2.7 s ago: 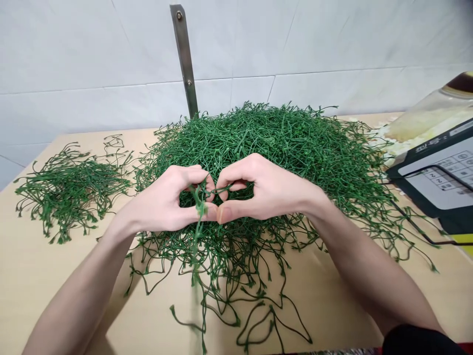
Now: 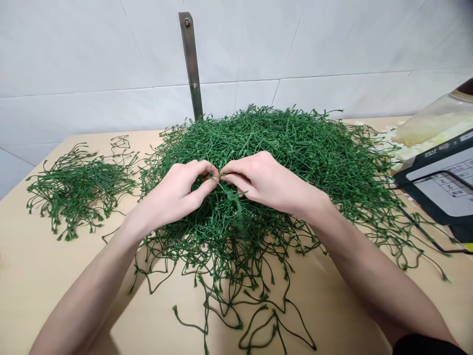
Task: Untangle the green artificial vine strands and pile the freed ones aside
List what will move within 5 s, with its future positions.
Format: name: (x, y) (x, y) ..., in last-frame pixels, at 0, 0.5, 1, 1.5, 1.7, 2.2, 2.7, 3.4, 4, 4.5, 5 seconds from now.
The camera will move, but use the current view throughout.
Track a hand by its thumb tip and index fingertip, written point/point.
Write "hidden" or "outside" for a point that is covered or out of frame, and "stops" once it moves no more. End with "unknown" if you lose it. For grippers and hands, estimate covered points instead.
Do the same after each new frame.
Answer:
green artificial vine strand: (233, 199) (208, 221) (199, 236) (202, 237) (202, 237) (203, 214) (206, 204) (214, 208) (185, 193) (201, 225) (216, 224)
left hand: (219, 181)/(216, 181) (231, 201)/(209, 201) (232, 226)/(210, 208) (220, 207)/(213, 200) (232, 212)/(213, 200) (222, 181)/(198, 172) (224, 177)/(225, 172) (232, 183)/(216, 176) (225, 175)/(216, 196) (231, 235)/(207, 214) (238, 222)/(196, 206)
right hand: (226, 178)/(229, 189) (217, 196)/(231, 202) (217, 235)/(235, 206) (213, 220)/(255, 182) (209, 217)/(255, 181) (234, 146)/(253, 162) (233, 166)/(231, 169) (224, 190)/(223, 175) (217, 202)/(243, 196) (214, 226)/(248, 191) (220, 221)/(260, 183)

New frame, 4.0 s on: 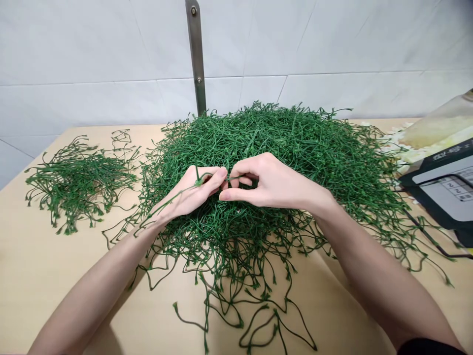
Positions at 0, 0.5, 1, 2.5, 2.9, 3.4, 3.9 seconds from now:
green artificial vine strand: (188, 189) (204, 222) (220, 222) (209, 216) (211, 219) (213, 216) (204, 219)
left hand: (230, 172)/(220, 193) (236, 234)/(210, 212) (243, 221)/(199, 203) (236, 182)/(221, 184) (232, 178)/(225, 186) (239, 179)/(229, 185) (240, 182)/(223, 196)
right hand: (221, 200)/(247, 194) (218, 224)/(254, 189) (224, 218)/(267, 181) (225, 174)/(231, 178) (226, 174)/(238, 181) (232, 158)/(252, 176) (229, 169)/(245, 184)

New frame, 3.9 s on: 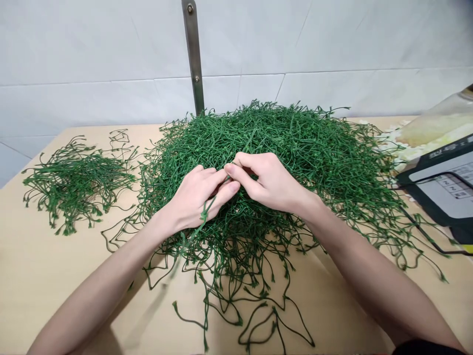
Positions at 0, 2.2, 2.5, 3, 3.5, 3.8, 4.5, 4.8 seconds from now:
green artificial vine strand: (202, 219) (289, 192) (295, 102) (292, 149) (180, 216) (206, 213) (222, 203) (223, 206)
left hand: (237, 182)/(222, 195) (238, 184)/(235, 187) (243, 173)/(228, 177) (239, 163)/(225, 167) (214, 183)/(214, 199) (238, 200)/(232, 180) (230, 179)/(227, 189) (232, 191)/(224, 194)
right hand: (226, 169)/(243, 184) (318, 254)/(327, 274) (237, 204)/(234, 195) (224, 194)/(222, 187) (237, 176)/(243, 172) (234, 185)/(237, 190) (234, 189)/(233, 179) (235, 195)/(237, 186)

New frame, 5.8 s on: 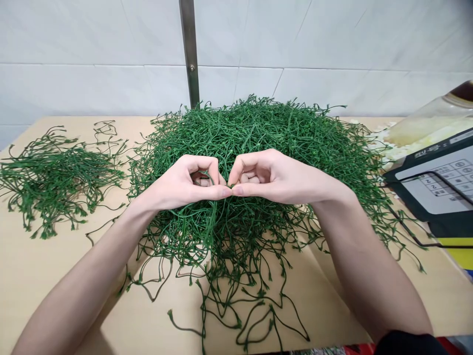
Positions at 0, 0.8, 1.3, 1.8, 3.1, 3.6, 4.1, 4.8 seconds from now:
green artificial vine strand: (211, 212) (206, 213) (205, 201) (219, 200) (213, 201) (211, 198) (201, 197) (188, 195)
left hand: (231, 199)/(210, 192) (235, 189)/(215, 202) (232, 176)/(227, 171) (233, 186)/(221, 173) (232, 189)/(219, 185) (230, 179)/(225, 177) (234, 190)/(224, 197) (211, 129)/(185, 178)
right hand: (232, 195)/(238, 192) (211, 225)/(240, 179) (244, 137)/(255, 138) (229, 179)/(233, 183) (228, 178)/(235, 184) (232, 177)/(241, 178) (230, 186)/(232, 193) (256, 165)/(265, 199)

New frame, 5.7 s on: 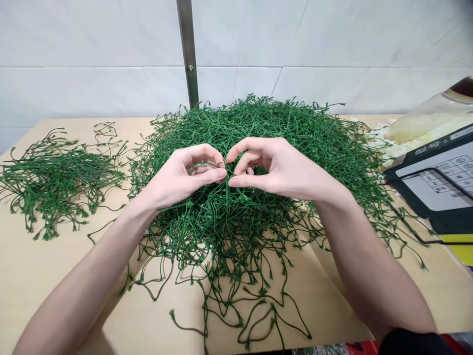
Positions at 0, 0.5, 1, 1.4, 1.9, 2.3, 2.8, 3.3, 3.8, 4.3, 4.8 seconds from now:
green artificial vine strand: (211, 197) (207, 196) (206, 196) (207, 197) (208, 197) (204, 200) (209, 191) (211, 199) (203, 194) (203, 189) (207, 187)
left hand: (234, 177)/(221, 170) (232, 173)/(221, 172) (236, 178)/(223, 171) (231, 181)/(221, 176) (227, 179)/(222, 172) (226, 186)/(219, 191) (235, 223)/(202, 203) (227, 159)/(228, 178) (227, 161)/(227, 164) (224, 164)/(220, 161) (221, 162)/(218, 158)
right hand: (232, 186)/(228, 174) (225, 185)/(230, 182) (224, 186)/(227, 191) (230, 183)/(233, 195) (233, 175)/(233, 183) (232, 177)/(231, 185) (215, 236)/(249, 203) (241, 134)/(247, 137) (227, 177)/(227, 184) (223, 180)/(225, 181) (226, 179)/(224, 169)

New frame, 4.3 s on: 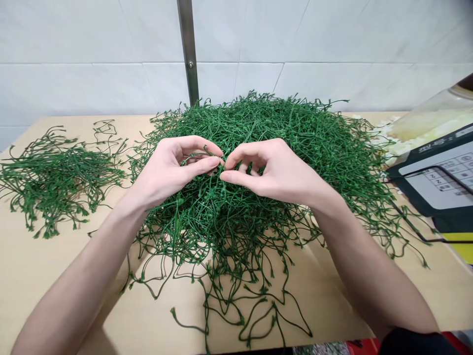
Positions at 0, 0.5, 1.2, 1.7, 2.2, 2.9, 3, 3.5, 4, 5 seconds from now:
green artificial vine strand: (203, 187) (208, 185) (213, 185) (213, 183) (210, 183) (218, 189) (218, 189) (212, 190) (214, 184) (221, 186)
left hand: (225, 162)/(221, 159) (222, 160)/(219, 156) (229, 172)/(222, 156) (225, 161)/(222, 159) (223, 156)/(218, 160) (230, 174)/(227, 169) (231, 174)/(226, 170) (230, 182)/(227, 167) (230, 181)/(227, 166) (256, 217)/(202, 203)
right hand: (224, 178)/(226, 179) (228, 177)/(225, 167) (237, 162)/(230, 165) (234, 163)/(231, 164) (232, 166)/(227, 163) (235, 157)/(238, 156) (233, 164)/(241, 168) (234, 171)/(232, 177) (240, 168)/(238, 182) (217, 238)/(278, 195)

